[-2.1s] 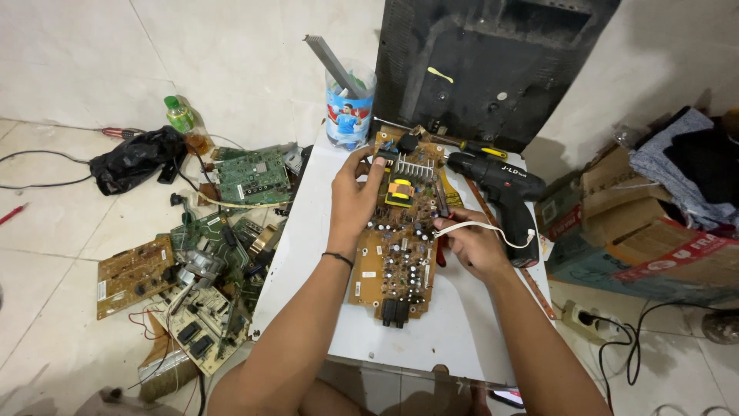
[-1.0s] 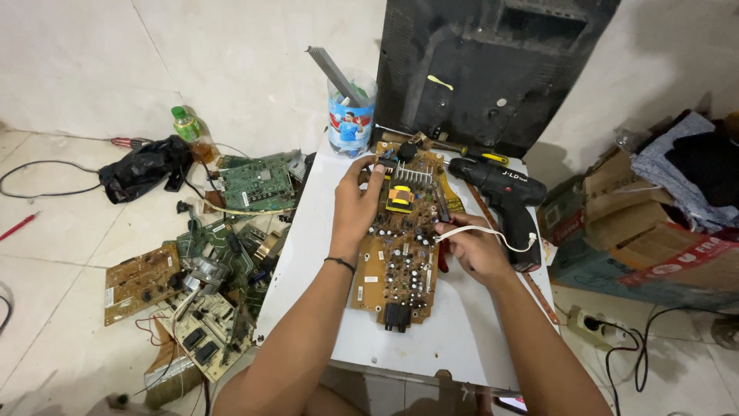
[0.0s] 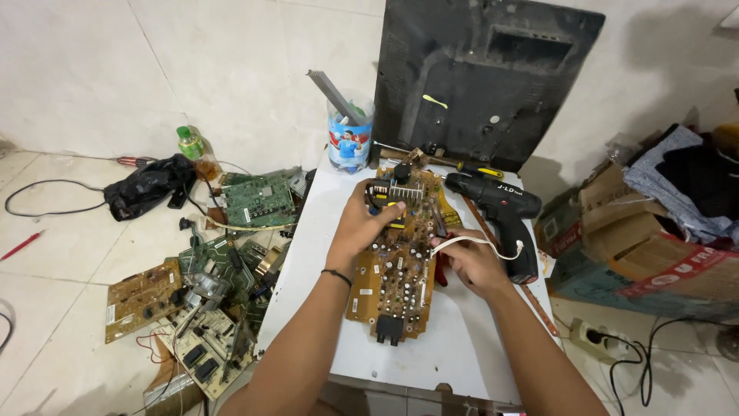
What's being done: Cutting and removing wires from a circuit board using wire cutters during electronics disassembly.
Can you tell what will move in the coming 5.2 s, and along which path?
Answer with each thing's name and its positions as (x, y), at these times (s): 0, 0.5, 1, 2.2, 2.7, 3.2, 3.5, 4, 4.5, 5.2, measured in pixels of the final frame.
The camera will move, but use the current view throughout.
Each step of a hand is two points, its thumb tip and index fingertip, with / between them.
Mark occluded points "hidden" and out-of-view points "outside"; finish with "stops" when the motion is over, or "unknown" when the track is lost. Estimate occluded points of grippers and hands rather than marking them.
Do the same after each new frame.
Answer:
white ribbon cable: (479, 240) (477, 236) (484, 233) (478, 247) (480, 248) (478, 257) (478, 256) (475, 253) (474, 251) (460, 232)
left hand: (407, 206)/(376, 182) (409, 212)/(368, 181) (406, 204)/(377, 177) (412, 211)/(372, 164) (412, 208)/(373, 164) (401, 187)/(375, 173) (397, 188)/(374, 179) (396, 187)/(369, 179) (393, 196)/(363, 189) (390, 208)/(369, 189)
right hand: (433, 245)/(444, 255) (436, 249)/(455, 262) (437, 246)/(438, 247) (430, 242)/(434, 242) (433, 242)/(438, 243) (447, 264)/(440, 252) (443, 260)/(439, 249) (428, 247)/(427, 246) (430, 258)/(428, 244) (434, 240)/(427, 233)

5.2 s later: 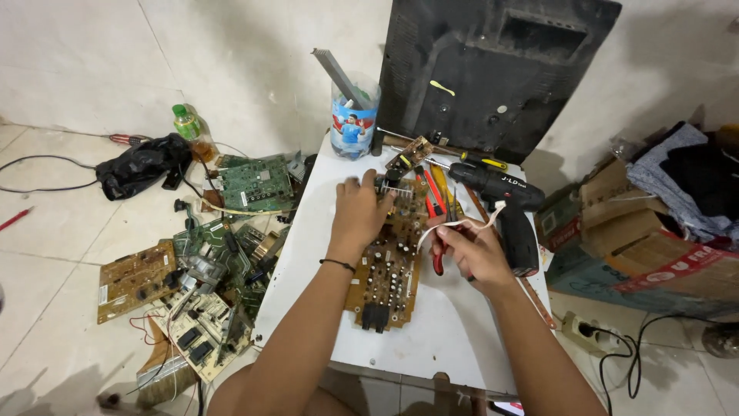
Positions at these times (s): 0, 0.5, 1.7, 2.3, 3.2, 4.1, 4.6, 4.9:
long brown circuit board with yellow transformer: (387, 248) (387, 253) (378, 249) (376, 251) (383, 260) (421, 227) (399, 209) (388, 211)
red-handled pliers: (447, 233) (453, 229) (442, 233) (440, 238) (446, 234) (474, 227) (450, 234) (465, 228)
white ribbon cable: (464, 223) (465, 215) (401, 195) (403, 202) (414, 210) (417, 202) (394, 180) (390, 177)
left hand: (394, 196)/(372, 175) (424, 240)/(425, 227) (409, 196)/(407, 222) (407, 207)/(409, 229) (425, 214)/(418, 239) (428, 206)/(415, 232) (396, 172)/(406, 195) (394, 173)/(404, 196)
right hand: (437, 230)/(430, 223) (447, 221)/(439, 210) (436, 241)/(437, 226) (438, 249)/(433, 230) (416, 233)/(416, 223) (447, 219)/(451, 215) (428, 226)/(426, 230) (454, 231)/(448, 229)

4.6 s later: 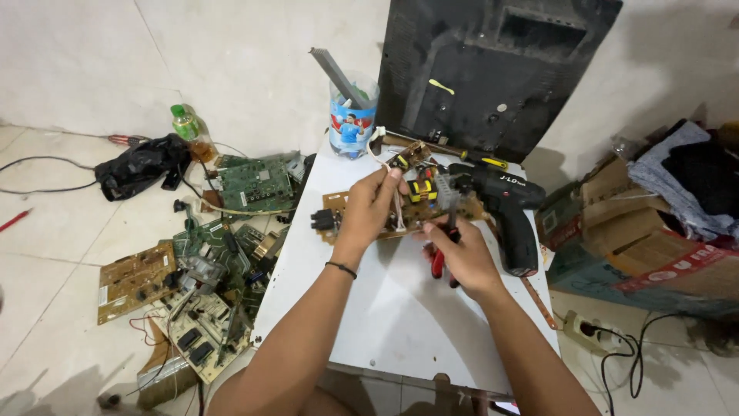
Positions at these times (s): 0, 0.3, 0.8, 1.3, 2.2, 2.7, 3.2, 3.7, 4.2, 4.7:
red-handled pliers: (449, 233) (464, 227) (440, 233) (427, 272) (417, 272) (414, 266) (418, 269) (415, 267) (416, 269) (449, 248)
left hand: (395, 171)/(405, 194) (393, 173)/(403, 195) (403, 177)/(404, 200) (396, 175)/(401, 192) (403, 182)/(407, 198) (403, 181)/(408, 196) (411, 186)/(413, 203) (413, 187)/(413, 204) (407, 184)/(408, 198) (400, 179)/(404, 200)
right hand: (427, 225)/(426, 229) (453, 230)/(447, 228) (434, 241)/(432, 234) (426, 275)/(411, 264) (418, 275)/(406, 267) (410, 267)/(403, 265) (414, 270)/(408, 272) (411, 271)/(407, 286) (411, 273)/(404, 282) (443, 259)/(437, 238)

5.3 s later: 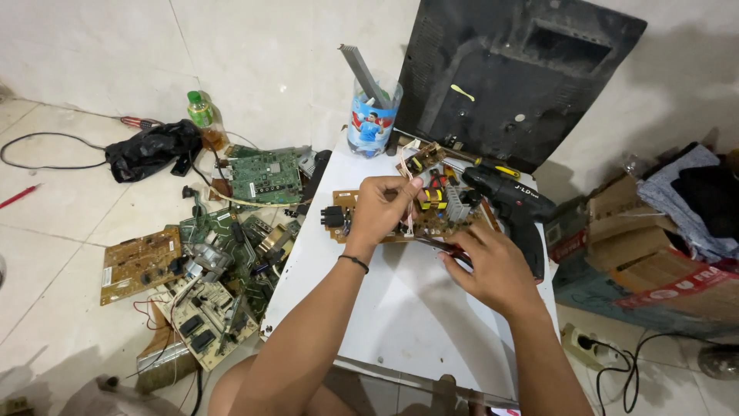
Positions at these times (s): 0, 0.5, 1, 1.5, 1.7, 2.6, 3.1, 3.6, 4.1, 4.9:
long brown circuit board with yellow transformer: (406, 216) (399, 218) (398, 218) (397, 219) (396, 220) (405, 220) (406, 216) (406, 220) (404, 228) (398, 237)
red-handled pliers: (448, 248) (439, 249) (437, 250) (422, 253) (415, 254) (418, 250) (416, 255) (414, 259) (419, 268) (416, 281)
white ribbon cable: (411, 185) (409, 185) (411, 190) (420, 183) (423, 185) (417, 208) (425, 211) (429, 221) (440, 231) (437, 254)
left hand: (420, 180)/(421, 204) (415, 179)/(418, 203) (419, 180)/(421, 207) (424, 188)/(424, 213) (428, 187)/(425, 216) (410, 203)/(410, 190) (411, 204)/(411, 190) (415, 206)/(411, 191) (417, 210)/(403, 192) (410, 207)/(394, 213)
right hand: (444, 256)/(448, 245) (431, 255)/(439, 243) (433, 256)/(438, 243) (415, 255)/(425, 249) (410, 255)/(424, 253) (415, 253)/(435, 255) (418, 232)/(423, 239) (413, 269)/(421, 258) (422, 276)/(428, 256) (419, 292)/(420, 267)

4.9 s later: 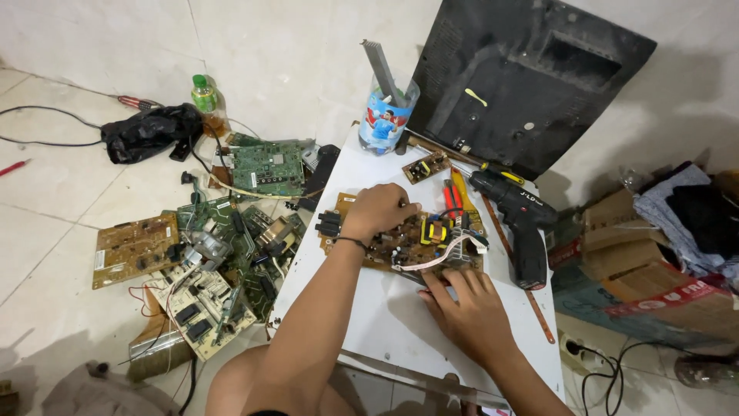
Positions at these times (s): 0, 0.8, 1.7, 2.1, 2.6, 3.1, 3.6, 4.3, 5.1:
red-handled pliers: (421, 281) (417, 288) (434, 288) (433, 288) (434, 286) (435, 281) (427, 285) (437, 289) (421, 277)
white ribbon cable: (443, 255) (443, 257) (449, 245) (450, 247) (451, 255) (441, 234) (431, 235) (402, 275) (385, 303)
right hand: (423, 291)/(426, 267) (420, 302)/(426, 279) (430, 294)/(433, 298) (429, 293)/(435, 289) (428, 291)/(433, 289) (435, 266)/(440, 282) (429, 302)/(432, 282) (436, 276)/(440, 294) (425, 287)/(428, 278)

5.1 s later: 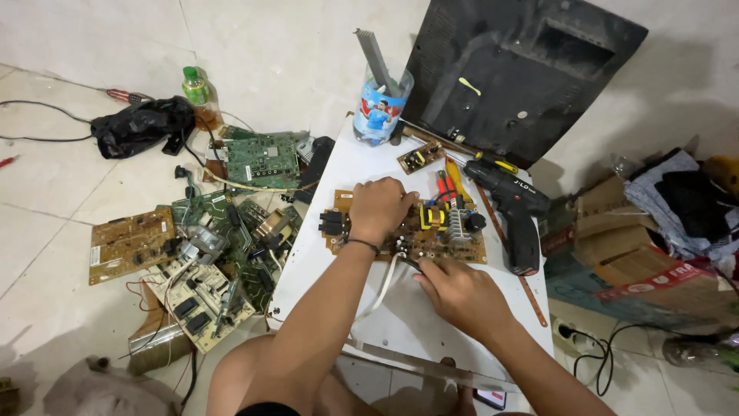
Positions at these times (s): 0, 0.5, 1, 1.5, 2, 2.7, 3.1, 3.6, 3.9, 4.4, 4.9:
long brown circuit board with yellow transformer: (404, 230) (405, 231) (405, 230) (406, 230) (407, 231) (410, 236) (434, 223) stops
red-handled pliers: (418, 267) (413, 257) (420, 267) (424, 270) (423, 269) (486, 231) (467, 206) (494, 204) (505, 189) (495, 192) (507, 195)
white ribbon cable: (382, 294) (372, 277) (383, 285) (383, 287) (382, 287) (422, 239) (435, 189) (437, 166) (467, 184) (469, 192) (477, 196)
left hand: (412, 196)/(399, 202) (413, 196)/(401, 202) (414, 195)/(401, 199) (416, 197)/(398, 209) (413, 197)/(399, 201) (419, 188)/(410, 184) (445, 192)/(433, 202) (433, 169)/(439, 178) (459, 188)/(465, 192) (460, 201)/(467, 203) (466, 203)/(465, 210)
right hand: (421, 277)/(425, 267) (420, 257)/(427, 263) (423, 279)/(433, 276) (430, 288)/(437, 279) (428, 282)/(427, 267) (477, 238)/(479, 237) (460, 211)/(471, 201) (480, 199)/(491, 183) (486, 199)/(494, 181) (472, 201)/(482, 184) (480, 198)/(496, 181)

